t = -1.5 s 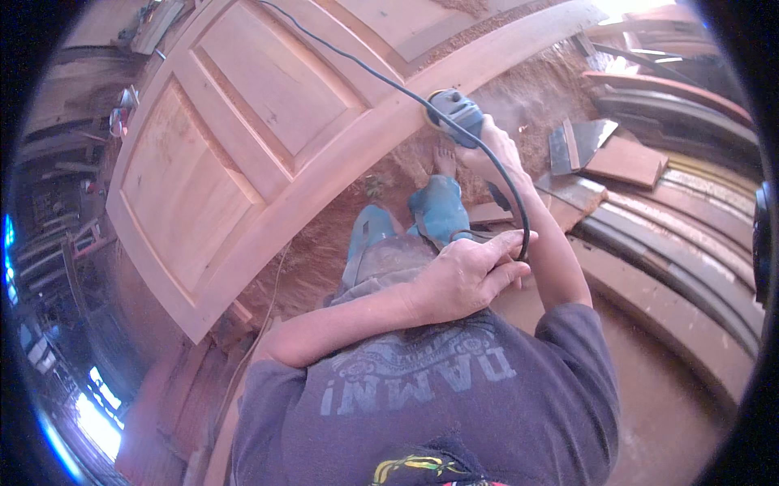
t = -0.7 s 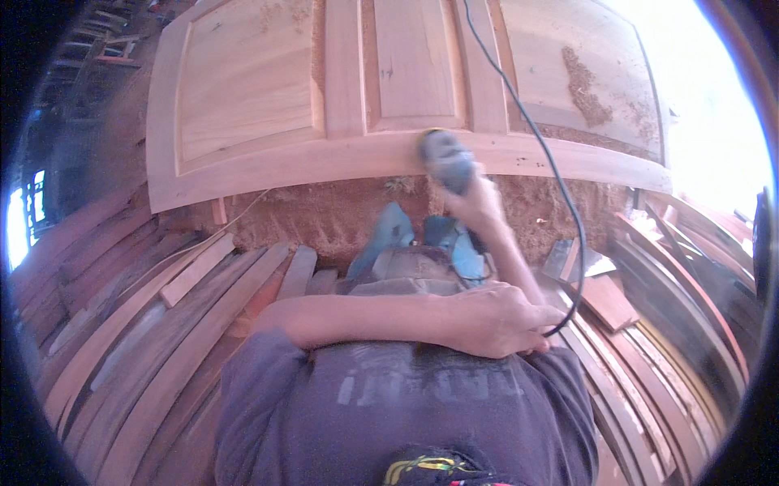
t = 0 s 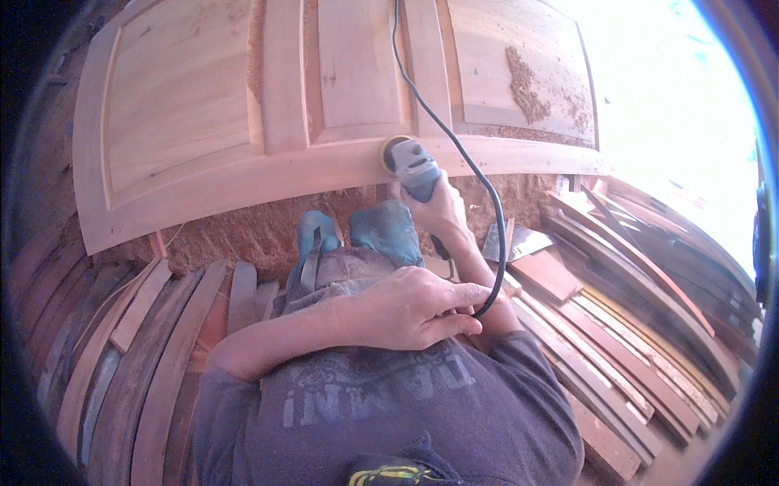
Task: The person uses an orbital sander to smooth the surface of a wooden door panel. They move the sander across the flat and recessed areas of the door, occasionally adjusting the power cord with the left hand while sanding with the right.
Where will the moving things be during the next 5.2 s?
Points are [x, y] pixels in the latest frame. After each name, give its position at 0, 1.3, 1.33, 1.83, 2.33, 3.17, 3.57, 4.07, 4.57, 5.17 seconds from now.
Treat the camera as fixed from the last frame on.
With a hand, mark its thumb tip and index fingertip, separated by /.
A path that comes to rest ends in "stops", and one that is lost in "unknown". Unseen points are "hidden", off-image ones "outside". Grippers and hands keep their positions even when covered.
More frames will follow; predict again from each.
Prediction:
blue and grey electric sander: [416, 171] [332, 134] [334, 131] [340, 38] [313, 151] [432, 192] [506, 127] [479, 148] [489, 93] [485, 104]
dark power cord: [487, 188] [556, 42] [557, 45] [554, 53] [532, 43] [295, 220] [432, 218] [481, 221] [484, 221] [462, 208]
left hand: [472, 328]/[494, 294] [644, 192]/[620, 150] [643, 199]/[620, 155] [627, 229]/[619, 169] [623, 230]/[611, 174] [337, 268]/[340, 193] [460, 245]/[452, 207] [507, 244]/[493, 214] [507, 241]/[493, 208] [486, 242]/[469, 205]
right hand: [405, 196]/[432, 178] [359, 151]/[348, 116] [360, 148]/[349, 114] [351, 69]/[352, 48] [342, 169]/[331, 134] [448, 213]/[444, 172] [510, 156]/[507, 122] [500, 163]/[489, 136] [498, 120]/[494, 95] [493, 133]/[493, 109]

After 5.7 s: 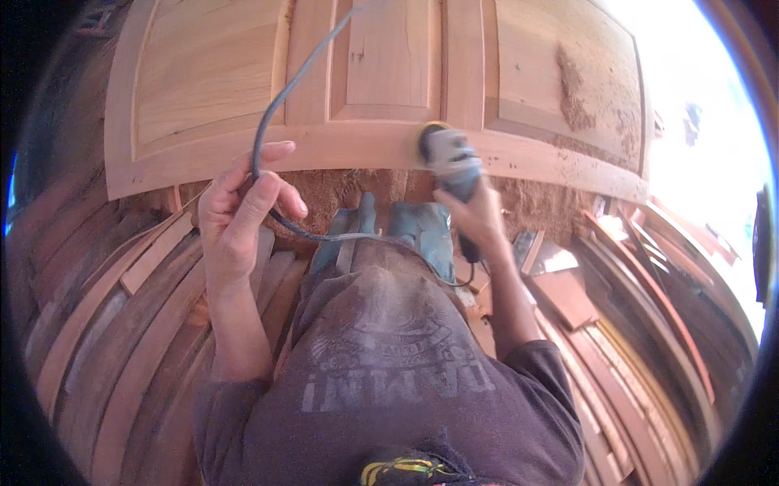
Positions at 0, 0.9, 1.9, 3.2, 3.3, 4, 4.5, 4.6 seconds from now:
blue and grey electric sander: [454, 164] [485, 187] [360, 164] [610, 194] [616, 205] [409, 175] [479, 185] [494, 189]
dark power cord: [258, 146] [328, 131] [253, 141] [519, 128] [512, 135] [357, 147] [363, 132] [388, 129]
left hand: [263, 174]/[281, 144] [330, 170]/[346, 147] [256, 176]/[276, 148] [526, 177]/[520, 153] [521, 180]/[514, 156] [360, 195]/[370, 169] [362, 174]/[374, 154] [387, 172]/[397, 153]
right hand: [438, 191]/[458, 170] [472, 208]/[496, 203] [372, 196]/[388, 173] [600, 204]/[606, 200] [604, 210]/[608, 205] [416, 207]/[433, 184] [473, 212]/[494, 199] [487, 215]/[506, 203]

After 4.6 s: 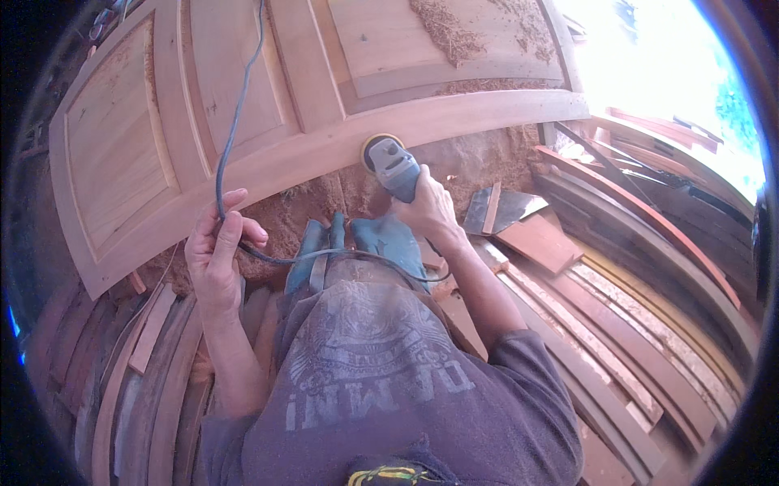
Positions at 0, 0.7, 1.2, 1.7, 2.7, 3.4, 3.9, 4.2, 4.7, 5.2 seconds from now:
blue and grey electric sander: [396, 169] [494, 148] [519, 146] [285, 182] [482, 139] [552, 142] [360, 154] [397, 136] [499, 120] [573, 149]
dark power cord: [220, 176] [340, 115] [493, 128] [411, 164] [505, 119] [585, 94] [550, 119] [531, 124] [553, 109] outside
left hand: [231, 215]/[240, 191] [360, 158]/[361, 141] [517, 240]/[511, 211] [423, 275]/[427, 235] [532, 223]/[532, 194] [596, 162]/[583, 153] [575, 212]/[565, 193] [556, 217]/[549, 196] [583, 185]/[571, 172] [458, 21]/[459, 18]
right hand: [397, 198]/[415, 178] [485, 167]/[505, 161] [500, 164]/[505, 153] [302, 208]/[315, 180] [479, 163]/[495, 150] [544, 160]/[548, 152] [378, 178]/[387, 153] [406, 165]/[421, 142] [494, 139]/[509, 131] [565, 159]/[565, 150]

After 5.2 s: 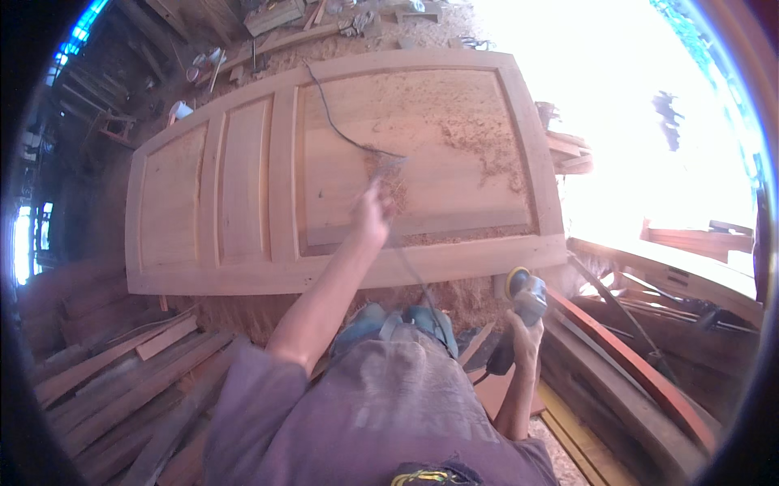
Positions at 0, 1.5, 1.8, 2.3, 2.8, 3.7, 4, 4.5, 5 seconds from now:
blue and grey electric sander: [527, 301] [410, 272] [449, 270] [510, 265] [555, 261] [377, 287] [388, 289] [449, 292] [504, 285]
dark power cord: [389, 158] [383, 250] [395, 262] [438, 254] [466, 248] [346, 275] [327, 276] [363, 272] [412, 259]
left hand: [384, 183]/[389, 178] [366, 307]/[381, 288] [375, 297]/[388, 284] [432, 280]/[439, 272] [467, 275]/[471, 268] [338, 302]/[348, 292] [319, 304]/[329, 296] [359, 300]/[369, 292] [412, 287]/[420, 279]
right hand: [511, 313]/[522, 302] [404, 295]/[425, 285] [439, 291]/[462, 281] [496, 280]/[518, 276] [545, 275]/[561, 272] [385, 311]/[400, 293] [391, 314]/[407, 298] [447, 317]/[466, 303] [495, 305]/[515, 296]

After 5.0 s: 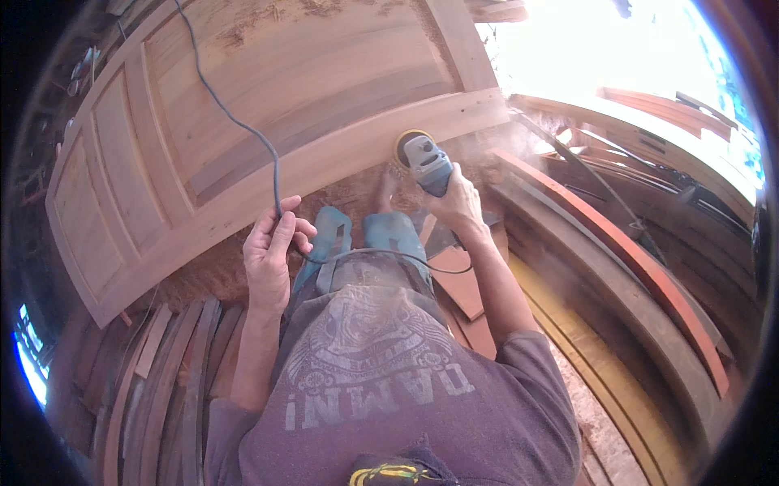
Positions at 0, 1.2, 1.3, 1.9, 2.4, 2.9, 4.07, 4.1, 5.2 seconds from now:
blue and grey electric sander: [427, 164] [287, 206] [269, 213] [356, 177] [475, 141] [294, 190] [412, 149] [423, 147] [250, 202]
dark power cord: [276, 180] [205, 225] [195, 234] [203, 223] [270, 191] [301, 180] [332, 170] [338, 169] [255, 220]
left hand: [286, 215]/[297, 199] [213, 254]/[220, 234] [204, 264]/[210, 245] [214, 254]/[222, 235] [289, 229]/[296, 206] [340, 279]/[340, 240] [362, 274]/[369, 242] [366, 271]/[373, 235] [273, 291]/[279, 256]
right hand: [421, 192]/[445, 175] [308, 229]/[313, 202] [291, 234]/[296, 208] [361, 204]/[381, 184] [457, 158]/[474, 146] [299, 220]/[308, 188] [398, 177]/[425, 162] [408, 173]/[435, 158] [265, 225]/[274, 202]

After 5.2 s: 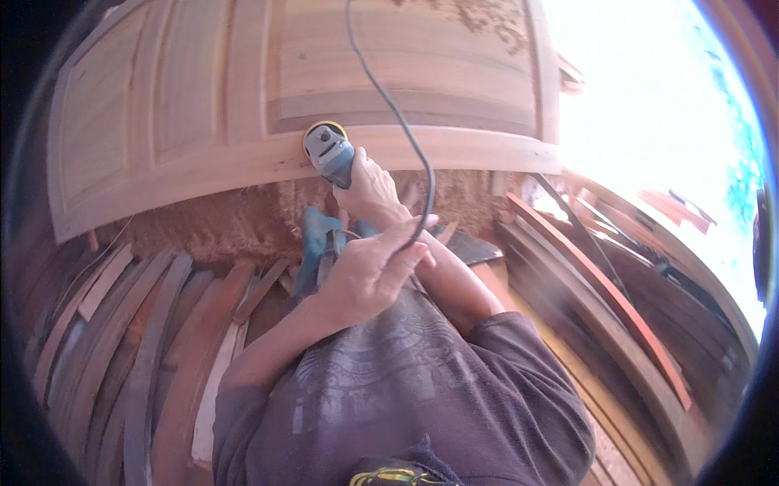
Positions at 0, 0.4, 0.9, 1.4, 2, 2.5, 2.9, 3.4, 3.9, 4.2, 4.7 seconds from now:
blue and grey electric sander: [331, 154] [417, 160] [463, 170] [520, 183] [388, 184] [472, 188] [506, 190] [400, 183] [469, 179] [502, 180] [404, 183]
dark power cord: [427, 168] [424, 177] [422, 182] [412, 179] [390, 142] [417, 142] [410, 148] [384, 141] [382, 140] [404, 143] [384, 139]
left hand: [421, 247]/[430, 214] [412, 248]/[422, 221] [414, 252]/[422, 225] [416, 236]/[421, 212] [390, 196]/[392, 175] [418, 193]/[416, 173] [414, 200]/[412, 178] [380, 194]/[389, 176] [380, 194]/[387, 177] [407, 197]/[410, 178] [388, 192]/[393, 173]
right hand: [339, 183]/[356, 164] [412, 191]/[434, 178] [448, 191]/[475, 186] [502, 192]/[522, 187] [390, 218]/[408, 199] [463, 214]/[481, 205] [493, 210]/[511, 203] [400, 213]/[420, 197] [454, 199]/[479, 194] [491, 196]/[509, 189] [411, 213]/[426, 193]

